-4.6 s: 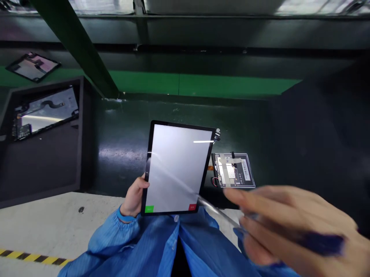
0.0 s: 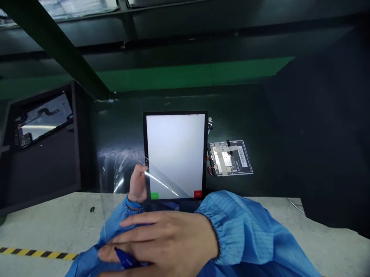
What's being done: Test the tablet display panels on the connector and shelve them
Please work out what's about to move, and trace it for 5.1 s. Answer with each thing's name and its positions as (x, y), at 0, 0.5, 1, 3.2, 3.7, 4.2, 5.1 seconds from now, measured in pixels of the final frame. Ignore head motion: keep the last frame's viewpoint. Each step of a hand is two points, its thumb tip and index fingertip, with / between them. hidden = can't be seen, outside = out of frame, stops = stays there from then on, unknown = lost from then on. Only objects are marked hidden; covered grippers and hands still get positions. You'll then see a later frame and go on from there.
tablet display panel: (176, 157) (174, 156) (169, 157) (149, 155) (152, 168) (155, 190) (160, 163)
blue pen: (127, 259) hidden hidden (241, 160) (247, 164) (214, 165) (207, 164)
clear protective film: (136, 192) (125, 206) hidden hidden hidden hidden hidden
orange flex cable: (208, 158) (208, 158) (208, 158) (208, 158) (208, 158) (198, 156) (184, 155)
left hand: (151, 159)/(158, 164) (145, 166)/(147, 165) (143, 164)/(148, 162) (128, 169)/(126, 172) unknown
right hand: outside/(97, 275) outside unknown

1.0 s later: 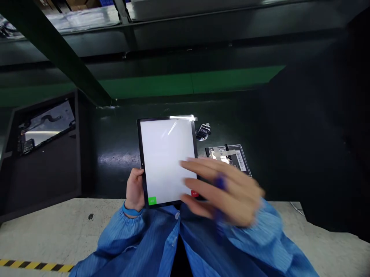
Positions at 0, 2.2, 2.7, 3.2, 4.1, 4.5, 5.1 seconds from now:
tablet display panel: (169, 162) (150, 160) (152, 173) (156, 195) (160, 168) (160, 167) (154, 165)
blue pen: hidden (240, 164) (246, 168) (212, 170) (206, 169) (201, 172) (212, 144)
orange flex cable: (207, 163) (207, 163) (207, 163) (197, 162) (184, 159) (186, 161) (190, 163)
left hand: (144, 169)/(149, 167) (128, 174)/(127, 177) unknown

